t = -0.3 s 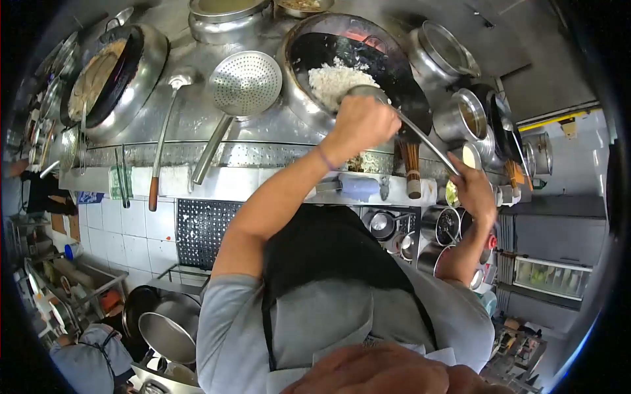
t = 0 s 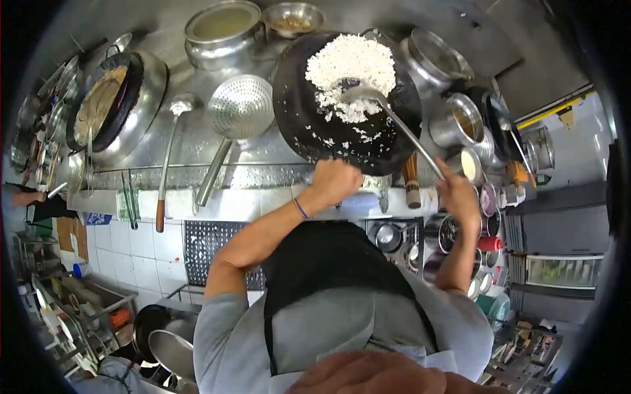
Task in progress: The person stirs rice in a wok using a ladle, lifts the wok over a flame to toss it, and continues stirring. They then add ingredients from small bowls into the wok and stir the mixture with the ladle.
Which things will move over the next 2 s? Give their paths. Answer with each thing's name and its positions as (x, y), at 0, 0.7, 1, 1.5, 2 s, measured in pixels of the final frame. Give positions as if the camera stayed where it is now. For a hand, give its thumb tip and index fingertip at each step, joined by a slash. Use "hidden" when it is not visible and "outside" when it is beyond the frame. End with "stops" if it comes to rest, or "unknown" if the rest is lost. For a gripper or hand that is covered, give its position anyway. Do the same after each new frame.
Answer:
black wok with rice: (347, 102) (348, 101) (352, 89) (350, 86) (345, 85)
long-handled steel ladle: (398, 122) (409, 148) (388, 104) (386, 85) (363, 79)
left hand: (361, 169)/(351, 175) (381, 127)/(370, 133) (360, 151)/(351, 159) (361, 132)/(359, 123) (348, 135)/(356, 125)
right hand: (441, 180)/(439, 158) (450, 194)/(446, 172) (412, 157)/(415, 144) (402, 124)/(393, 117) (382, 102)/(385, 108)

